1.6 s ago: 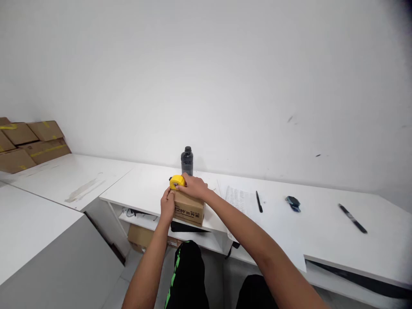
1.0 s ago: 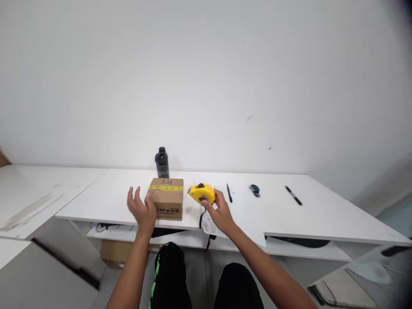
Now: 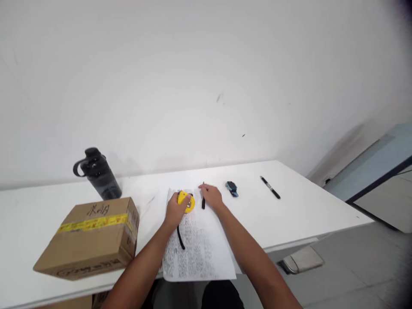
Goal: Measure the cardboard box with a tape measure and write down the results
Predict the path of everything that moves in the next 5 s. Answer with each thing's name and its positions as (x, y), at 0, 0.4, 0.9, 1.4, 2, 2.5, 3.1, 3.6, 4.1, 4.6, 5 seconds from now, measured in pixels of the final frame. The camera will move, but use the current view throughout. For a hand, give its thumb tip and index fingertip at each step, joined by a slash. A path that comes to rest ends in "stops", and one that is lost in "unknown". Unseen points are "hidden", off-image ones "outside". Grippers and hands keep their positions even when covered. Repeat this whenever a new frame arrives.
yellow tape measure: (187, 202) (186, 203) (188, 205) (188, 204) (189, 205) (189, 205) (189, 205) (189, 205) (189, 205) (194, 212) (187, 270)
black pen: (203, 198) (224, 200) (218, 199) (219, 199) (219, 199) (219, 199) (219, 199) (218, 200) (218, 200) (172, 239) (172, 239)
left hand: (190, 199)/(186, 203) (189, 198)/(185, 202) (190, 198)/(186, 201) (190, 198)/(186, 201) (190, 199)/(186, 201) (191, 200)/(186, 202) (192, 200)/(187, 203) (192, 199)/(187, 203) (192, 200)/(187, 204) (197, 209)/(190, 205) (198, 299)/(183, 249)
right hand: (203, 190)/(199, 189) (214, 192)/(209, 199) (206, 195)/(206, 203) (206, 196)/(207, 204) (208, 194)/(209, 204) (209, 195)/(210, 204) (209, 195)/(211, 204) (210, 195)/(212, 204) (211, 191)/(212, 201) (204, 208)/(199, 209) (184, 218)/(180, 213)

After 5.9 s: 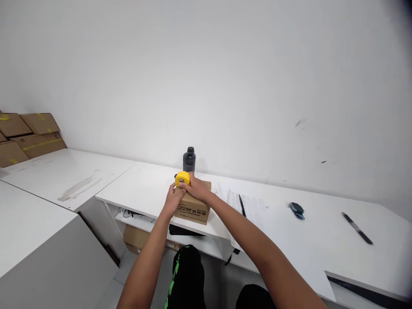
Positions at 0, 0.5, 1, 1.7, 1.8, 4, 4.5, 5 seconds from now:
yellow tape measure: (182, 179) (194, 175) (227, 184) (235, 191) (235, 191) (213, 185) (216, 198) (216, 198)
cardboard box with yellow tape: (193, 203) (193, 203) (193, 203) (193, 203) (206, 196) stops
left hand: (185, 188)/(179, 184) (196, 184)/(192, 184) (195, 183)/(192, 181) (194, 183)/(191, 180) (194, 183)/(191, 180) (206, 191)/(209, 185) (206, 180)/(204, 183) (206, 180)/(204, 178)
right hand: (181, 184)/(185, 178) (191, 181)/(197, 176) (224, 190)/(229, 185) (232, 197)/(235, 192) (232, 197)/(235, 192) (208, 193)/(217, 186) (213, 204)/(221, 201) (213, 204)/(221, 203)

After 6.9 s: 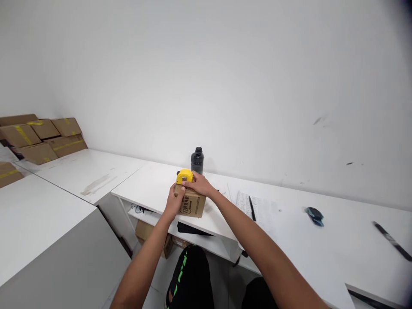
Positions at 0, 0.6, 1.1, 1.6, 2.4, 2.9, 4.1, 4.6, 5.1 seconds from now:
yellow tape measure: (185, 177) (185, 179) (212, 186) (215, 188) (185, 180) (233, 205) (245, 184) (247, 184) (249, 187)
cardboard box with yellow tape: (192, 200) (191, 181) stops
black pen: (252, 209) (252, 209) (252, 209) (252, 209) (252, 209) (252, 209) (279, 212) (303, 210) (296, 207)
left hand: (178, 187)/(177, 183) (180, 188)/(177, 181) (182, 186)/(180, 178) (181, 186)/(179, 179) (181, 185)/(176, 179) (230, 203)/(232, 200) (249, 181)/(244, 186) (252, 184)/(244, 188) (254, 188)/(248, 186)

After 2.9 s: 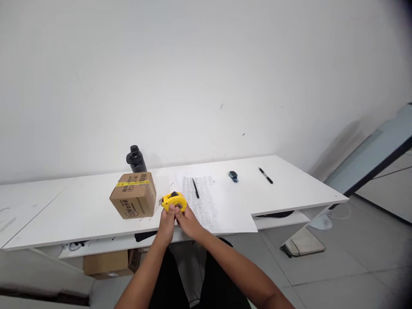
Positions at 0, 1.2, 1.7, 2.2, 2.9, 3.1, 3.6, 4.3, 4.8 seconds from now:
yellow tape measure: (174, 203) (186, 175) (187, 175) (190, 176) stops
black pen: (196, 188) (214, 186) (225, 179) (222, 178) stops
left hand: (169, 203)/(173, 197) (188, 172)/(186, 177) (191, 174)/(186, 179) (193, 176)/(189, 176) (194, 176)/(190, 175) (195, 177)/(189, 175) (195, 177)/(189, 173) (195, 177)/(189, 175) (195, 178)/(188, 176)

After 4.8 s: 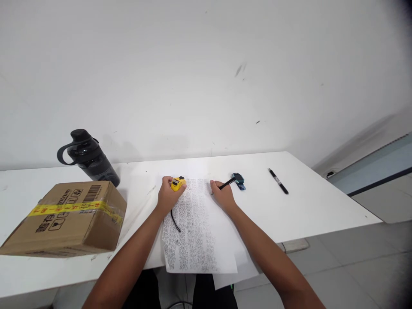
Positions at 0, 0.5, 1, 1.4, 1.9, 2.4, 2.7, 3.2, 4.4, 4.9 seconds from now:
yellow tape measure: (177, 184) (177, 184) (179, 184) (175, 183) outside (62, 306) outside (70, 220) (52, 201) (41, 219)
cardboard box with yellow tape: (68, 218) (68, 218) (68, 218) (68, 218) (68, 218) (44, 264) (75, 251) (40, 282) (62, 274) (66, 298)
black pen: (225, 185) (224, 186) (211, 193) (189, 197) stops
left hand: (184, 185)/(173, 181) (184, 186)/(173, 182) (184, 186)/(175, 181) (181, 184)/(173, 179) outside/(147, 295) outside (0, 253)/(20, 229) (19, 243)/(33, 220) (30, 245)/(28, 225) outside/(37, 214)
right hand: (211, 181)/(215, 193) (210, 182)/(214, 193) (208, 185)/(206, 179) (199, 185)/(200, 183) (184, 191)/(183, 191) outside/(79, 268) outside/(13, 215) (55, 249)/(69, 218) (32, 214)/(67, 188) (30, 230)/(44, 192)

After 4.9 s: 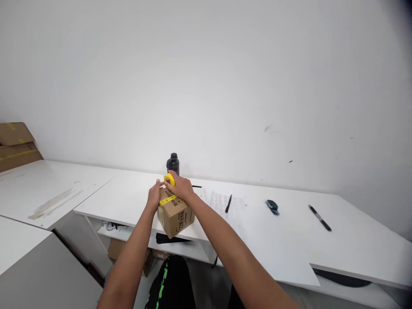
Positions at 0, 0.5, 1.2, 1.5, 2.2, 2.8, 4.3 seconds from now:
yellow tape measure: (169, 179) (171, 180) (173, 192) (191, 216) (172, 178) (167, 201) (188, 195)
cardboard box with yellow tape: (175, 213) (175, 211) (175, 213) (178, 208) (171, 215) (170, 227) (193, 212)
left hand: (158, 178)/(162, 180) (163, 182)/(167, 187) (161, 181)/(166, 189) (163, 180)/(169, 188) (153, 188)/(157, 192) (146, 219)/(151, 213) (177, 198)/(179, 195)
right hand: (168, 181)/(171, 170) (169, 180)/(171, 172) (170, 196)/(174, 184) (190, 221)/(194, 206) (168, 182)/(174, 172) (166, 206)/(167, 191) (189, 203)/(188, 190)

